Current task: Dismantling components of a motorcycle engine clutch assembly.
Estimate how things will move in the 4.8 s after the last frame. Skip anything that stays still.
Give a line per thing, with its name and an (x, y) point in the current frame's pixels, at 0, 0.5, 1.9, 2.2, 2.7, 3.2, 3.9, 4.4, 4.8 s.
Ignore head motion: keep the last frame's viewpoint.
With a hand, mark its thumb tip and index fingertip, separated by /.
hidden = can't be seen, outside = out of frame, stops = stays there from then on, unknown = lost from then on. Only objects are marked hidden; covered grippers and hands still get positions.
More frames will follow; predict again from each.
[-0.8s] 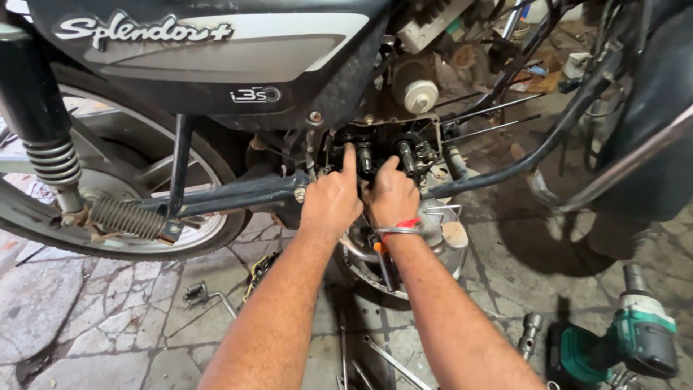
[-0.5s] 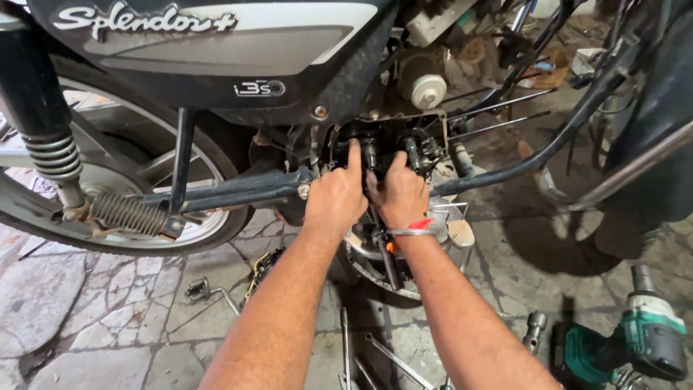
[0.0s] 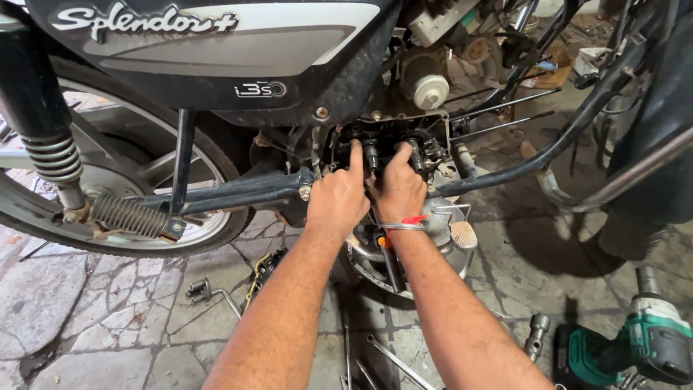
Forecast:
left hand: (356, 196)/(350, 138) (360, 197)/(352, 138) (359, 195)/(351, 139) (359, 196)/(352, 138) (361, 193)/(353, 138) (360, 195)/(352, 137) (359, 193)/(352, 137) (356, 195)/(344, 139) (384, 181)/(368, 177)
right hand: (370, 174)/(399, 149) (367, 168)/(398, 148) (368, 176)/(396, 155) (371, 176)/(396, 163) (374, 176)/(397, 164) (375, 174)/(398, 161) (375, 177)/(396, 165) (371, 209)/(383, 201) (404, 191)/(409, 203)

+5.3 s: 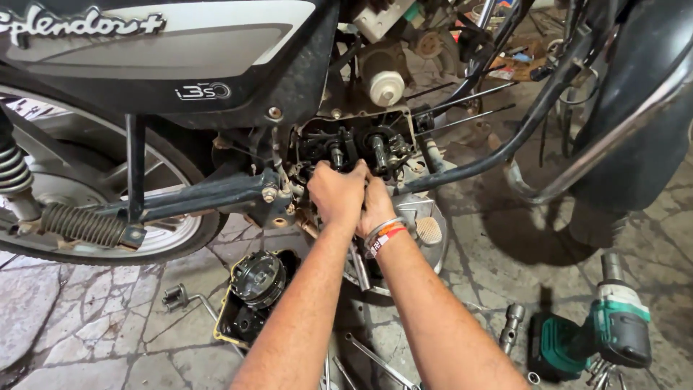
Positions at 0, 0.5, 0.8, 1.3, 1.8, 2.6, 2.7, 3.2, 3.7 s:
left hand: (363, 161)/(338, 171) (362, 154)/(341, 167) (365, 153)/(340, 166) (361, 154)/(341, 168) (361, 154)/(338, 167) (364, 150)/(331, 167) (362, 150)/(324, 166) (364, 155)/(336, 173) (361, 150)/(338, 169)
right hand: (363, 164)/(341, 172) (359, 163)/(339, 165) (360, 166)/(343, 167) (363, 164)/(346, 164) (358, 165)/(340, 164) (364, 150)/(337, 160) (362, 152)/(337, 160) (364, 156)/(344, 163) (364, 159)/(349, 162)

